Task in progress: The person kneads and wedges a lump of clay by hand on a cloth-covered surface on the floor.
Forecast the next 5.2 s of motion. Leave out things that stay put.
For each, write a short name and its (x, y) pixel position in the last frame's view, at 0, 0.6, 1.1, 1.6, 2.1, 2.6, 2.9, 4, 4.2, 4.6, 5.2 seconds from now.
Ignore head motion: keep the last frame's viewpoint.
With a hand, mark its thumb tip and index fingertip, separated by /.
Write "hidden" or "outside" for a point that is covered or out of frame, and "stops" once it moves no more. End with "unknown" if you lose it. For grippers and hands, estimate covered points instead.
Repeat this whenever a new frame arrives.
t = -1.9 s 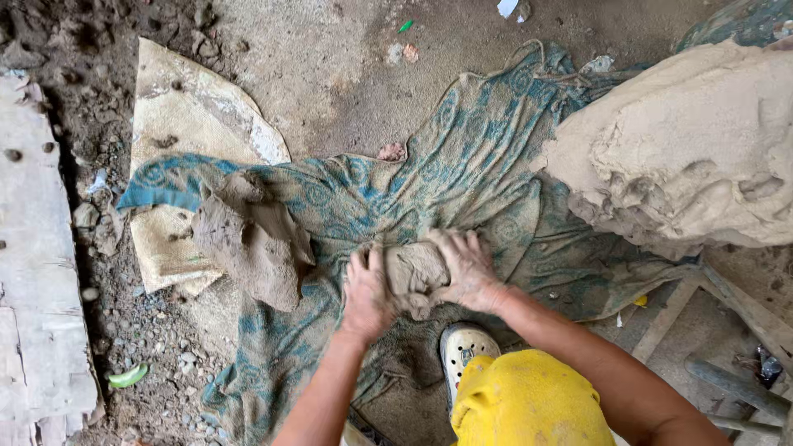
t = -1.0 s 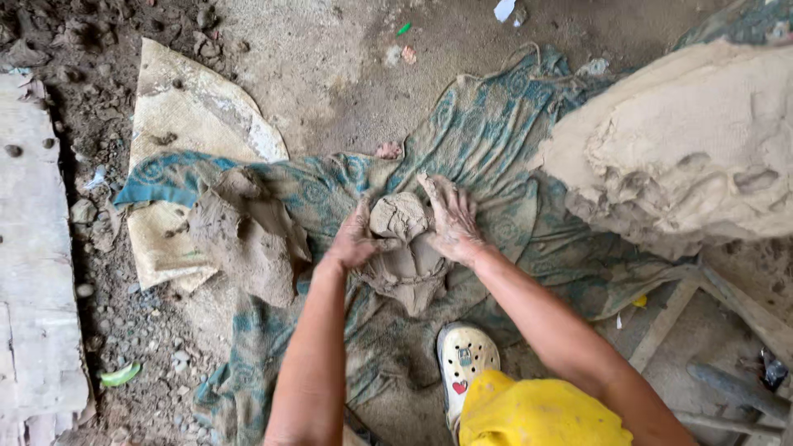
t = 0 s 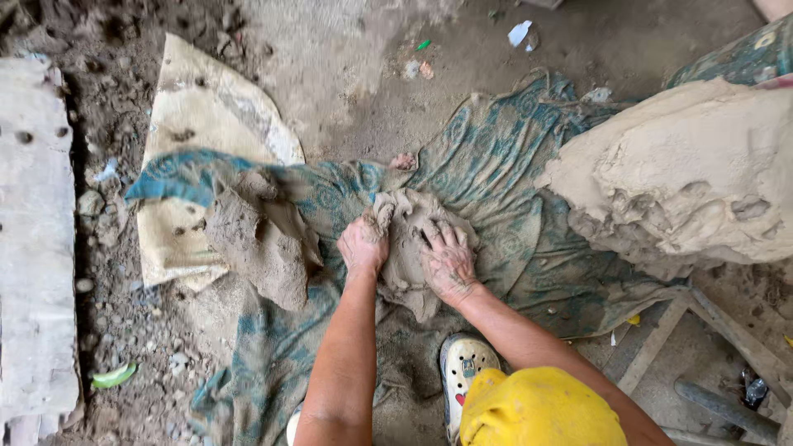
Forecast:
small lump of grey clay: (416, 250) (414, 246) (422, 246) (422, 241) (422, 236) (420, 244) (421, 240) (425, 273) (420, 253) stops
left hand: (381, 221)/(377, 219) (381, 219)/(376, 212) (384, 211)/(375, 212) (380, 214)/(374, 208) (378, 210)/(375, 210) (380, 211)/(376, 208) (384, 203)/(375, 203) (402, 284)/(400, 249) (389, 257)/(391, 224) (417, 274)/(388, 205) (390, 245)/(383, 196)
right hand: (427, 259)/(419, 241) (437, 234)/(433, 227) (459, 190)/(457, 157) (415, 268)/(402, 259) (391, 268)/(401, 266) (477, 263)/(481, 256) (416, 117)/(421, 63) (444, 281)/(440, 256) (444, 242)/(435, 217) (444, 272)/(447, 224) (431, 225)/(421, 208)

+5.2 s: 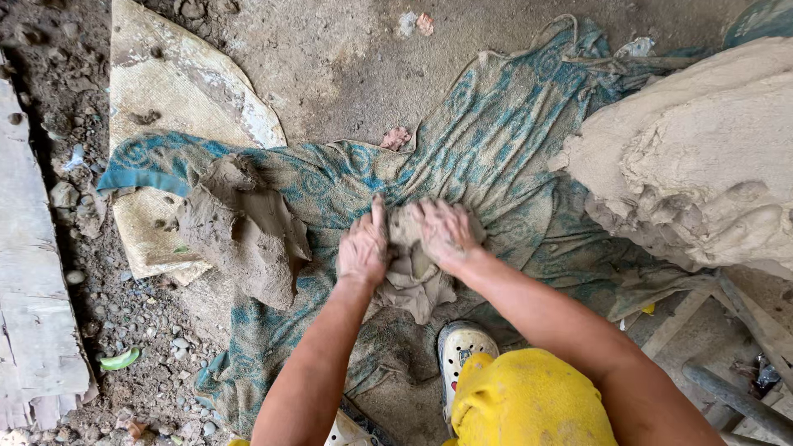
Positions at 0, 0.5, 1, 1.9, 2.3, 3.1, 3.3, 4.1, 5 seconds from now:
small lump of grey clay: (413, 256) (403, 249) (421, 249) (412, 185) (432, 211) (404, 245) (416, 280) (421, 254) (429, 282)
left hand: (382, 247)/(373, 194) (408, 278)/(344, 244) (380, 258)/(353, 236) (354, 198)/(335, 196) (381, 130)/(352, 42) (422, 271)/(366, 233) (432, 310)/(386, 263) (404, 293)/(384, 241) (404, 317)/(404, 275)
right hand: (427, 223)/(416, 203) (421, 228)/(412, 184) (429, 270)/(466, 208) (474, 143)/(465, 120) (476, 266)/(474, 157) (410, 253)/(420, 184) (432, 313)/(431, 245) (456, 280)/(454, 228) (471, 294)/(466, 279)

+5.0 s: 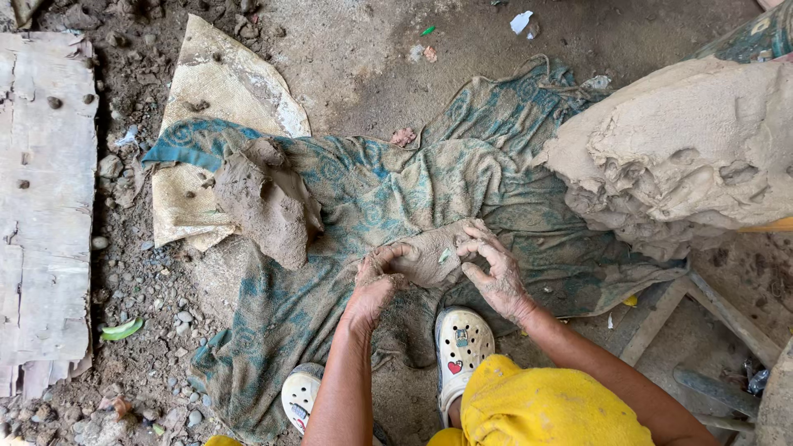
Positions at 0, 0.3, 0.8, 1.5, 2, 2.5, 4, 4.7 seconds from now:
small lump of grey clay: (428, 256) (421, 256) (423, 253) (429, 252) (429, 257) (429, 248) (428, 231) (429, 227)
left hand: (405, 288)/(405, 253) (396, 288)/(401, 242) (400, 291)/(410, 252) (413, 275)/(393, 235) (413, 268)/(374, 229) (411, 261)/(407, 238) (417, 254)/(372, 229) (389, 245)/(368, 221)
right hand: (465, 267)/(460, 252) (446, 260)/(448, 243) (437, 283)/(445, 286) (482, 197)/(476, 190) (416, 203)/(403, 117) (444, 262)/(434, 234) (453, 220)/(483, 179) (460, 228)/(477, 191)

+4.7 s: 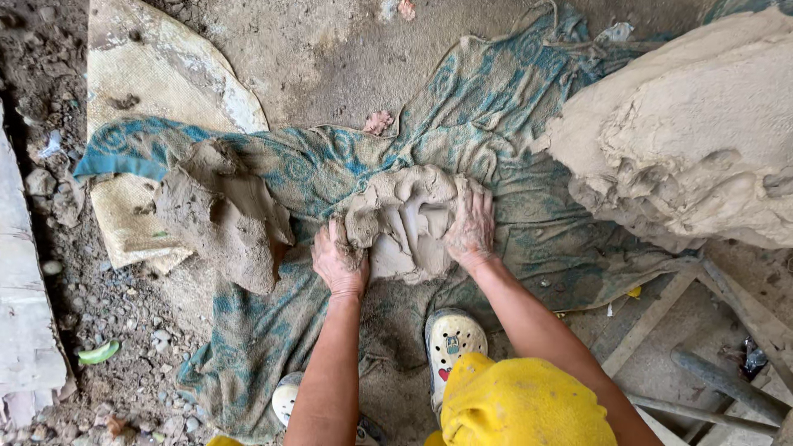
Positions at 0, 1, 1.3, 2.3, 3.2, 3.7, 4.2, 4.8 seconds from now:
left hand: (363, 245)/(336, 221) (373, 249)/(340, 217) (372, 245)/(340, 220) (370, 245)/(336, 221) (368, 246)/(335, 221) (367, 248)/(334, 218) (364, 237)/(335, 218) (346, 225)/(327, 199)
right hand: (441, 223)/(460, 180) (393, 274)/(390, 237) (414, 301)/(416, 269) (443, 200)/(455, 158) (432, 225)/(470, 177) (460, 219)/(486, 181) (452, 236)/(448, 219) (464, 167)/(458, 157)

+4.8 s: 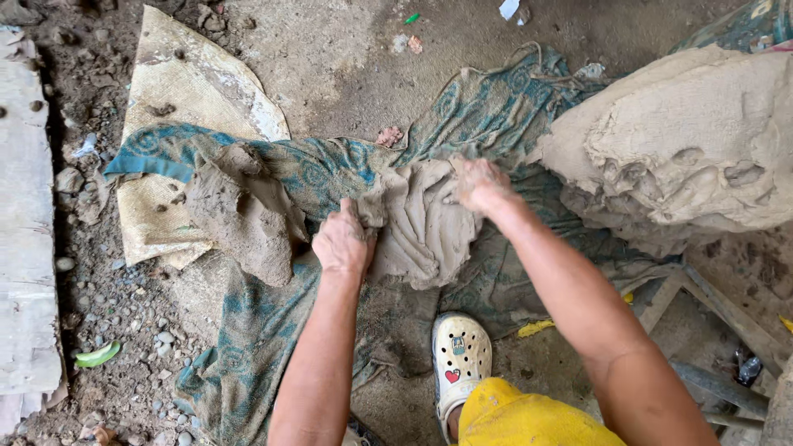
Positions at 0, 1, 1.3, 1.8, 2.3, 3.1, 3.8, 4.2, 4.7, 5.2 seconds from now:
small lump of grey clay: (419, 223) (404, 246) (408, 244) (406, 249) (405, 218) (407, 229) (403, 233) (407, 250) (408, 225) (414, 244)
left hand: (362, 232)/(346, 207) (462, 288)/(452, 270) (401, 242)/(361, 195) (403, 279)/(366, 231) (381, 215)/(361, 181) (394, 253)/(363, 216) (402, 259)/(367, 230) (387, 275)/(375, 231) (378, 209)/(373, 195) (410, 290)/(386, 240)
right hand: (471, 182)/(466, 175) (477, 266)/(476, 255) (416, 236)/(430, 180) (417, 276)/(427, 230) (421, 210)/(429, 172) (413, 243)/(406, 225) (409, 224)/(420, 194) (423, 261)/(410, 241) (418, 190)/(403, 180) (434, 279)/(423, 230)

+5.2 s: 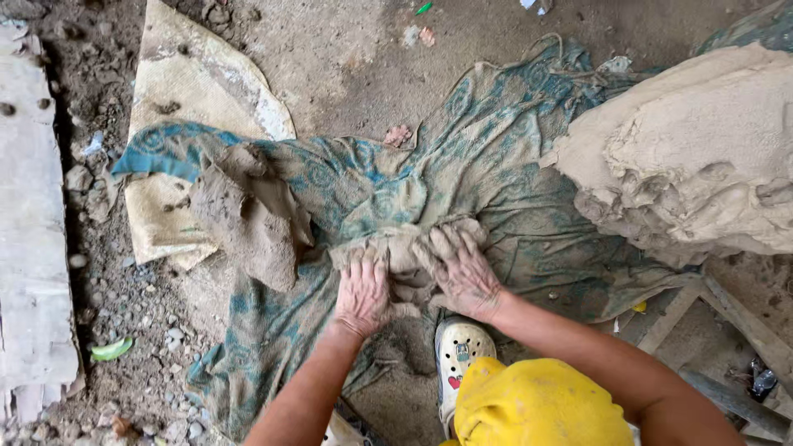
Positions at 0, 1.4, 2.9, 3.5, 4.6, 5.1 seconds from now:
small lump of grey clay: (406, 254) (401, 232) (399, 210) (381, 248) (401, 263) (401, 261)
left hand: (403, 300)/(378, 248) (361, 219)/(362, 201) (365, 204)/(351, 190) (339, 269)/(376, 235) (397, 251)/(338, 223) (373, 282)/(359, 238)
right hand: (428, 290)/(415, 240) (420, 219)/(408, 181) (446, 172)/(448, 157) (408, 266)/(381, 213) (408, 304)/(411, 252) (415, 290)/(424, 228)

